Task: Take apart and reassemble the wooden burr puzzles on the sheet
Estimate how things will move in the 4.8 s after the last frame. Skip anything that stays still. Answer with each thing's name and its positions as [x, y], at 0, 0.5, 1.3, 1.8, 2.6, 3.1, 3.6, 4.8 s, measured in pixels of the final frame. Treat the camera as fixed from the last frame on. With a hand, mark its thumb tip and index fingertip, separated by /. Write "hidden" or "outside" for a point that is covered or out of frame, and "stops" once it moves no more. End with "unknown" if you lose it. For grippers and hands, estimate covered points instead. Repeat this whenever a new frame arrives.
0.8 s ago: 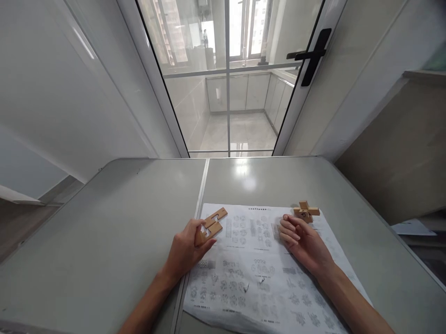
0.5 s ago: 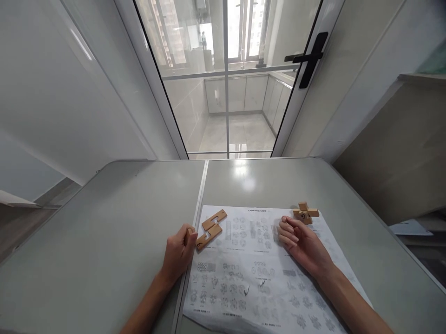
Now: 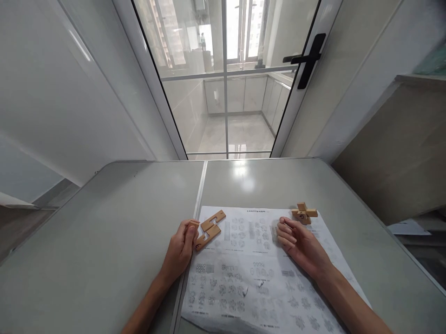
wooden puzzle piece with oval slot: hidden [216, 248] [205, 258] [196, 259] [193, 265] [209, 272] [220, 275] [219, 275]
notched wooden puzzle piece: [208, 238] [208, 238] [208, 238] [208, 238] [212, 246] [229, 287] [237, 291] [220, 283]
left hand: [194, 226]/[199, 227] [218, 246]/[223, 256] [209, 272]/[216, 253] [206, 269]/[205, 270] [191, 265]/[202, 275] [206, 279]/[215, 262] [226, 292]/[224, 259] [220, 292]/[222, 259]
right hand: [283, 220]/[288, 224] [277, 221]/[278, 230] [216, 221]/[211, 218] [217, 222]/[213, 219] [221, 242]/[226, 250] [237, 291]/[239, 305] [243, 300]/[241, 310] [227, 288]/[224, 298]

